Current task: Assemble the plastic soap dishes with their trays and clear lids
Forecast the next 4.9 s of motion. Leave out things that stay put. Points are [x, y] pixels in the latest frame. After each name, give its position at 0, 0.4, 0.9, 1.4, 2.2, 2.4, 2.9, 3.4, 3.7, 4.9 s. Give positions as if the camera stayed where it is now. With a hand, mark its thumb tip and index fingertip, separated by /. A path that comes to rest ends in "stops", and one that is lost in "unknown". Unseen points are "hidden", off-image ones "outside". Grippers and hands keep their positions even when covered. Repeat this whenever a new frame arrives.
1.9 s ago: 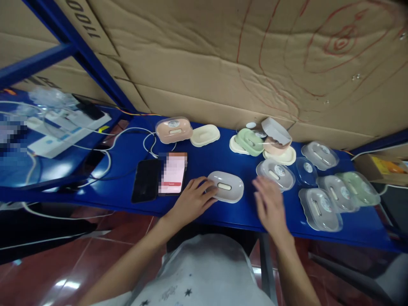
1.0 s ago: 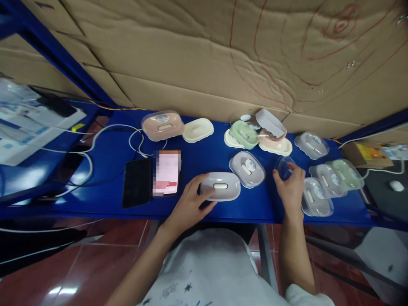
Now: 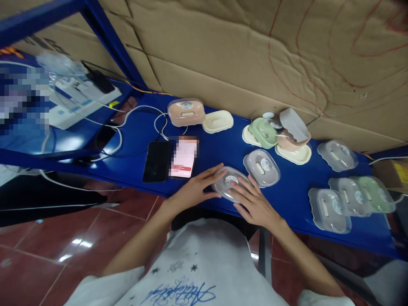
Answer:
gray soap dish body: [229, 184] [227, 186] [228, 186] [227, 185] [227, 183] [229, 186] [222, 189] [222, 158] [219, 128] [219, 128]
clear lid with sticker: [230, 182] [229, 184] [230, 184] [227, 182] [226, 180] [227, 183] [221, 186] [221, 156] [219, 124] [219, 124]
green soap dish body: [263, 133] [263, 133] [263, 133] [263, 133] [263, 133] [263, 133] [263, 133] [263, 133] [263, 133] [230, 178]
cream drip tray: [218, 122] [218, 122] [218, 122] [218, 122] [218, 122] [218, 122] [228, 148] [257, 170] [244, 179] hidden
left hand: [218, 194]/[228, 171] [218, 198]/[226, 172] [217, 198]/[225, 175] [216, 196]/[223, 172] [218, 196]/[220, 171] [217, 200]/[217, 175] [213, 202]/[212, 181] [221, 169]/[214, 148] [238, 175]/[245, 164] [220, 190]/[228, 178]
right hand: [236, 204]/[225, 191] [234, 206]/[223, 194] [237, 205]/[222, 196] [232, 203]/[219, 195] [231, 202]/[223, 185] [242, 170]/[232, 156] [224, 159]/[218, 153] [251, 190]/[245, 178] [273, 191]/[268, 176] [236, 196]/[223, 186]

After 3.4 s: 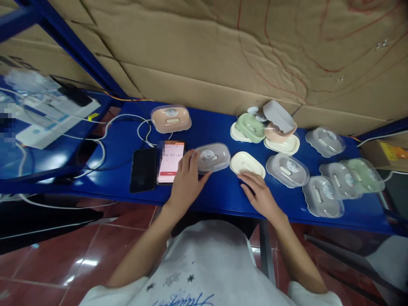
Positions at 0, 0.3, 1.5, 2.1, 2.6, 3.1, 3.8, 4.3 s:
gray soap dish body: [212, 158] [205, 127] stops
clear lid with sticker: [211, 156] [205, 123] stops
green soap dish body: [251, 128] [251, 128] [222, 177] [218, 184] [221, 183] [220, 183] [219, 182] [214, 177]
cream drip tray: [247, 166] [235, 177] hidden hidden hidden hidden hidden hidden
clear lid with sticker: [253, 110] [253, 110] [253, 110] [253, 110] [253, 115] [220, 181] [220, 180] [215, 174]
left hand: [210, 169]/[201, 149] [227, 173]/[233, 162] [211, 190]/[217, 177] [210, 198]/[214, 186] [213, 196]/[216, 185] [214, 198]/[205, 168] [214, 197]/[211, 171] [209, 190]/[207, 168]
right hand: [243, 186]/[235, 176] [264, 185]/[256, 170] [228, 195]/[214, 186] [233, 160]/[229, 149] [259, 111]/[261, 111] [224, 197]/[217, 184] [221, 196]/[215, 180] [237, 168]/[232, 149]

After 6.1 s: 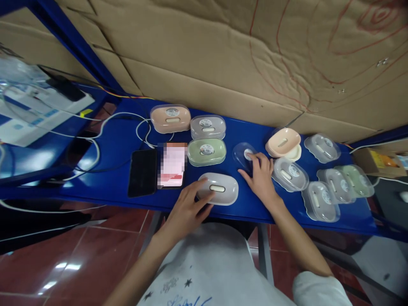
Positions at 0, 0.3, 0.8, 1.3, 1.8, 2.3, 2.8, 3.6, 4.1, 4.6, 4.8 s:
green soap dish body: [207, 153] [207, 153] [207, 153] [207, 153] [237, 143] [245, 128] stops
clear lid with sticker: [207, 150] [207, 150] [207, 150] [207, 150] [238, 140] [246, 124] stops
gray soap dish body: [218, 189] [226, 185] [225, 185] [229, 183] [241, 180] [249, 153] [248, 149] stops
clear lid with sticker: [246, 156] [227, 181] [226, 182] [230, 179] [242, 177] [249, 149] [248, 145] stops
peach soap dish body: [283, 142] [283, 142] [283, 142] [283, 142] [283, 142] [283, 142] [283, 143] [234, 182] [245, 182] [235, 184] [230, 188]
cream drip tray: [293, 154] [293, 154] [293, 154] [293, 154] [293, 154] [293, 154] [294, 151] [289, 171] [248, 194] hidden hidden
gray soap dish body: [290, 175] [290, 175] [290, 175] [290, 175] [290, 175] [285, 177] [228, 179] [209, 152] stops
clear lid with sticker: [292, 172] [292, 172] [292, 172] [292, 172] [292, 172] [286, 173] [228, 175] [209, 149] stops
left hand: [209, 202]/[216, 193] [215, 198]/[217, 177] [216, 198]/[218, 175] [217, 194]/[220, 175] [229, 164]/[234, 144] [235, 177]/[242, 160] [222, 197]/[232, 186] [228, 198]/[235, 188] [240, 193]/[244, 189] [225, 197]/[232, 192] [219, 200]/[225, 196]
right hand: [240, 167]/[247, 152] [242, 195]/[237, 177] [236, 202]/[226, 191] [237, 198]/[232, 180] [245, 194]/[243, 177] [278, 187]/[286, 172] [282, 158]/[279, 148] [279, 183]/[283, 168] [255, 198]/[259, 178] [273, 161]/[283, 145] [272, 156]/[286, 145]

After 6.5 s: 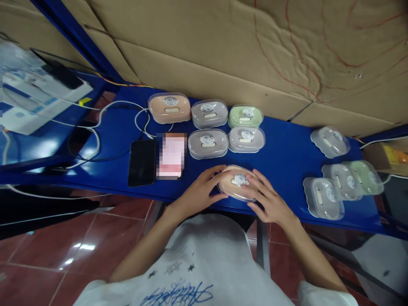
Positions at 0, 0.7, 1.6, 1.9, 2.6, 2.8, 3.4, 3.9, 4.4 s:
gray soap dish body: [210, 115] [210, 115] [210, 115] [210, 115] [210, 115] [210, 115] [216, 115] [230, 120] [225, 111]
clear lid with sticker: [210, 110] [210, 110] [210, 110] [210, 110] [210, 110] [214, 109] [212, 106] [219, 105] hidden
green soap dish body: [245, 118] [245, 118] [245, 118] [245, 118] [245, 118] [245, 118] [246, 125] [255, 125] [268, 125]
clear lid with sticker: [246, 114] [246, 114] [246, 114] [246, 114] [246, 115] [250, 115] [264, 106] stops
gray soap dish body: [247, 140] [247, 140] [247, 140] [259, 151] [276, 155] stops
clear lid with sticker: [247, 136] [247, 136] [266, 136] [288, 129] stops
peach soap dish body: [238, 184] [238, 190] [309, 154] stops
clear lid with sticker: [239, 180] [239, 186] [312, 150] stops
gray soap dish body: [208, 144] [208, 144] [208, 144] [222, 157] [229, 148] stops
clear lid with sticker: [208, 140] [208, 140] [221, 139] [227, 135] stops
cream drip tray: hidden hidden hidden hidden hidden hidden hidden [233, 129] [211, 125]
left hand: [226, 195]/[233, 173] [225, 199]/[232, 179] [219, 152]/[225, 139] [223, 170]/[227, 162] [210, 144]/[225, 138] [209, 122]/[215, 104] [214, 126]/[216, 120] [221, 120]/[228, 114] [175, 116]/[177, 98]
right hand: [248, 203]/[240, 188] [244, 207]/[235, 197] [266, 141]/[262, 130] [251, 160]/[249, 150] [252, 126]/[248, 107] [257, 124]/[254, 112] [243, 131]/[239, 125] [247, 120]/[236, 113] [234, 129]/[229, 124]

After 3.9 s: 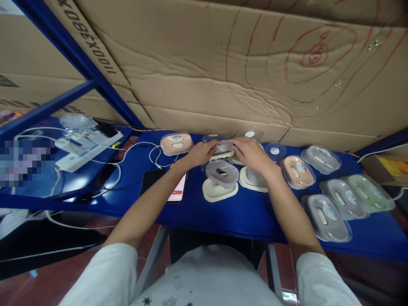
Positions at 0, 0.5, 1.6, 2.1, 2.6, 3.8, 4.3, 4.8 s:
green soap dish body: [241, 150] [252, 150] [245, 154] stops
peach soap dish body: [298, 173] [298, 173] [298, 173] [298, 173] hidden [236, 176] [295, 163] [303, 171]
cream drip tray: hidden hidden hidden hidden hidden [228, 186] [231, 160] [233, 160]
clear lid with sticker: [300, 168] [300, 168] [300, 168] [300, 168] hidden [268, 153] stops
peach soap dish body: [177, 144] [179, 145] [183, 151] [237, 142] [248, 144] stops
cream drip tray: [222, 156] [207, 154] stops
gray soap dish body: [327, 219] [327, 219] [327, 219] [327, 219] [327, 219] [327, 219] [327, 219] [314, 216]
clear lid with sticker: [330, 214] [330, 214] [330, 214] [330, 214] [330, 214] [330, 214] [330, 214] [321, 214]
left hand: [216, 149]/[221, 144] [180, 149]/[182, 136] [176, 139]/[177, 134] [183, 146]/[185, 135] [245, 230]/[254, 215] [232, 184]/[223, 162] [225, 170]/[218, 152] [261, 237]/[260, 208]
right hand: [234, 147]/[226, 142] [226, 155]/[222, 152] [184, 149]/[178, 146] [243, 150]/[238, 145] unknown

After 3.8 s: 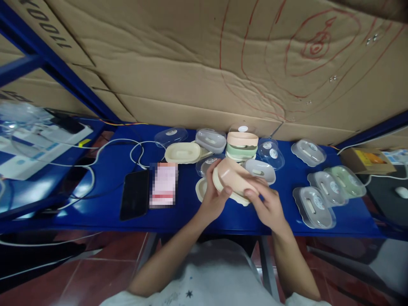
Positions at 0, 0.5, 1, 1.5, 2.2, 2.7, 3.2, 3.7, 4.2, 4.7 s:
peach soap dish body: [237, 178] [290, 160] [299, 168] [299, 168] [299, 168] [296, 170] [300, 167] stops
cream drip tray: [229, 191] [229, 160] [233, 161] stops
gray soap dish body: [314, 207] [314, 207] [304, 208] [238, 209] [242, 180] [267, 166] stops
clear lid with sticker: [317, 203] [317, 203] [311, 205] [281, 159] [281, 149] stops
cream drip tray: hidden hidden hidden hidden [227, 193] [201, 158] stops
gray soap dish body: [309, 153] [309, 153] [309, 153] [309, 153] [309, 153] [309, 153] [307, 149] [321, 148] [239, 189] [225, 181]
clear lid with sticker: [310, 150] [310, 150] [310, 150] [310, 150] [310, 150] [310, 150] [308, 146] [323, 146] [266, 169] [265, 165]
left hand: [232, 187]/[219, 161] [222, 170]/[212, 150] [261, 236]/[257, 206] [244, 222]/[243, 191] [247, 212]/[220, 164] [212, 167]/[184, 144] [200, 169]/[185, 151] [224, 194]/[224, 177] [246, 206]/[221, 169] [233, 196]/[207, 162]
right hand: [247, 193]/[240, 181] [290, 166]/[293, 157] [296, 212]/[313, 196] [274, 166]/[279, 150] [257, 192]/[247, 182] [299, 162]/[297, 153] [306, 151]/[313, 143] [313, 156]/[330, 142] [263, 185]/[257, 157] [253, 175]/[250, 151]

